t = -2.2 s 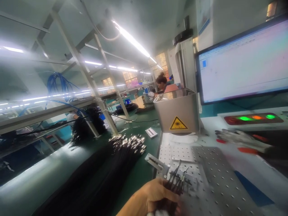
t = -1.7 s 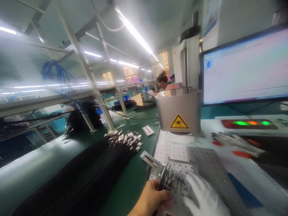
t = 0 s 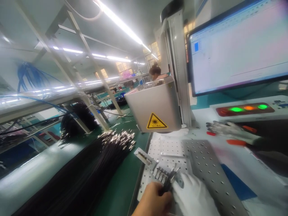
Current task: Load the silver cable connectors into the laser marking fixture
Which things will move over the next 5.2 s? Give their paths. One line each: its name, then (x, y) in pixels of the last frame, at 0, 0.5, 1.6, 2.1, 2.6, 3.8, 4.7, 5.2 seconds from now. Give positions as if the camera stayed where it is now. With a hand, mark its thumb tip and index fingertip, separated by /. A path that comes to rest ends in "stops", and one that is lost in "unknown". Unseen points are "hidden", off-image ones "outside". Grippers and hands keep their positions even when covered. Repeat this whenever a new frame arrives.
bunch of black cables with silver connectors: (168, 182) hidden (160, 178) (163, 179) (165, 179) (165, 188) (161, 182) (163, 180)
right hand: (182, 179)/(185, 174) (180, 181)/(181, 177) (182, 188)/(173, 180) (180, 188)/(171, 178) (178, 188)/(173, 179) (180, 187)/(170, 180) (176, 192)/(173, 171) (171, 179)/(171, 174)

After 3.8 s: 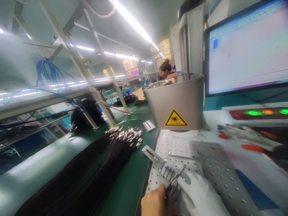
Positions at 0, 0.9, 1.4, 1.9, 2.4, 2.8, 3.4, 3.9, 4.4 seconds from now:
bunch of black cables with silver connectors: (173, 187) (169, 180) (170, 178) (169, 176) (168, 179) (168, 179) (169, 179) (170, 178) (171, 181)
right hand: (189, 187)/(178, 179) (184, 192)/(181, 171) (180, 179)/(178, 174) (186, 187)/(175, 175) (187, 191)/(175, 175) (188, 193)/(175, 175) (185, 191)/(172, 174) (185, 190)/(172, 175) (183, 190)/(172, 177)

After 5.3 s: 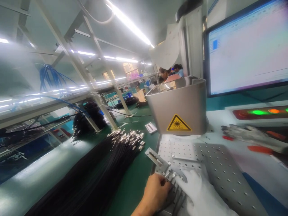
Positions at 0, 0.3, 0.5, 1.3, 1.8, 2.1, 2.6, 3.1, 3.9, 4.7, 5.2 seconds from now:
bunch of black cables with silver connectors: (174, 183) (174, 184) (173, 183) (170, 188) (172, 185) (172, 185) (173, 185) (173, 187) (173, 185) (176, 184) (177, 186)
left hand: (165, 186)/(162, 190) (166, 187)/(162, 190) (167, 187)/(163, 191) (156, 189)/(158, 190) (160, 183)/(162, 184) (167, 198)/(165, 185) (163, 191)/(164, 185) (164, 181)/(164, 185) (164, 178)/(164, 180) (170, 192)/(173, 193) (167, 197)/(170, 195)
right hand: (187, 196)/(176, 175) (189, 194)/(170, 174) (187, 192)/(170, 174) (186, 192)/(170, 177) (184, 193)/(170, 173) (185, 192)/(169, 173) (181, 182)/(171, 176) (181, 180)/(172, 179) (181, 178)/(172, 177) (177, 159)/(176, 165) (178, 160)/(179, 168)

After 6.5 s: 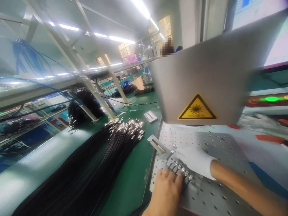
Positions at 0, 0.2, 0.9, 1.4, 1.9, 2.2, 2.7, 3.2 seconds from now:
left hand: (177, 182)/(181, 171) (178, 182)/(181, 171) (177, 178)/(177, 180) (175, 181)/(178, 183) (168, 181)/(172, 182) (170, 182)/(173, 181) (176, 180)/(177, 180) (165, 167)/(165, 167)
right hand: (178, 152)/(177, 156) (182, 154)/(179, 157) (182, 155)/(176, 155) (174, 155)/(182, 150) (183, 155)/(176, 156) (184, 153)/(177, 157) (183, 153)/(178, 157) (197, 150)/(195, 159)

